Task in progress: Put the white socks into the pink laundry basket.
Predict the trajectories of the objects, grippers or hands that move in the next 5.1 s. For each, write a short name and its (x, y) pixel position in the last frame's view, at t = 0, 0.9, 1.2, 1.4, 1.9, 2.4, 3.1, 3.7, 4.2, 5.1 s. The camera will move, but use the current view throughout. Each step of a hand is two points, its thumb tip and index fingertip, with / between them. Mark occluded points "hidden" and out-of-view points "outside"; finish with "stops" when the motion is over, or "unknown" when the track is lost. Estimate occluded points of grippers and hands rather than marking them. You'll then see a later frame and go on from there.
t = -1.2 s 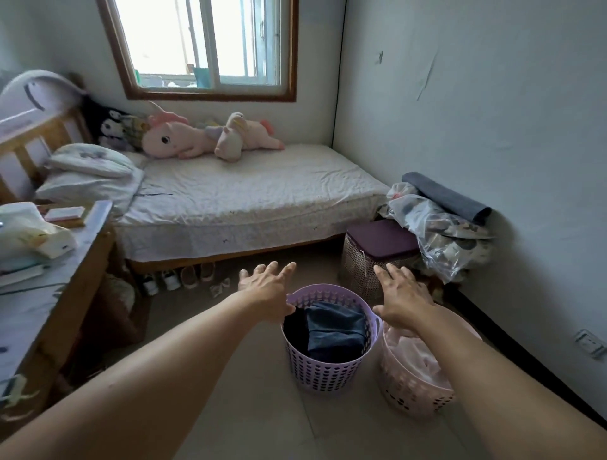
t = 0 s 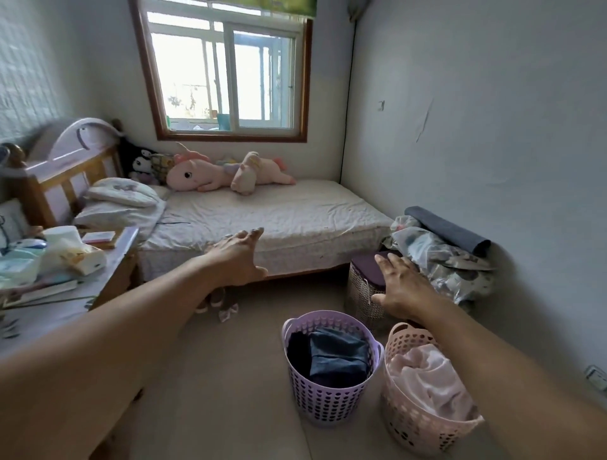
white sock: (229, 312) (229, 312) (229, 312) (229, 312) (229, 312) (229, 312) (229, 312) (229, 312) (227, 310) (242, 262)
left hand: (268, 269)/(262, 221) (204, 273)/(197, 243) (195, 260)/(190, 237) (202, 251)/(199, 231) (211, 236)/(208, 222) (216, 248)/(216, 239) (225, 298)/(225, 289) (231, 321)/(229, 313) (226, 320)/(224, 314) (239, 251)/(239, 247)
right hand: (369, 292)/(378, 250) (263, 276)/(266, 246) (243, 266)/(248, 241) (240, 256)/(244, 235) (236, 240)/(236, 226) (231, 250)/(233, 241) (234, 295)/(235, 286) (236, 317)/(236, 306) (236, 316)/(236, 306) (242, 262)/(244, 258)

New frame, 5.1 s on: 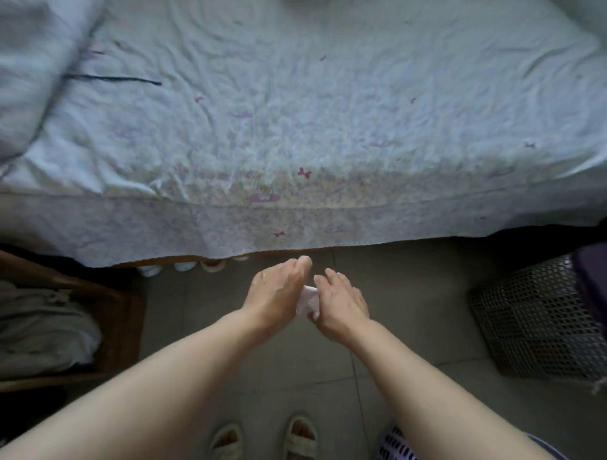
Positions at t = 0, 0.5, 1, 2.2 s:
white sock: (308, 301) (422, 375) outside hidden
left hand: (305, 286)/(304, 271) (412, 347)/(419, 338) outside unknown
right hand: (310, 307)/(316, 276) (463, 371)/(474, 397) outside unknown

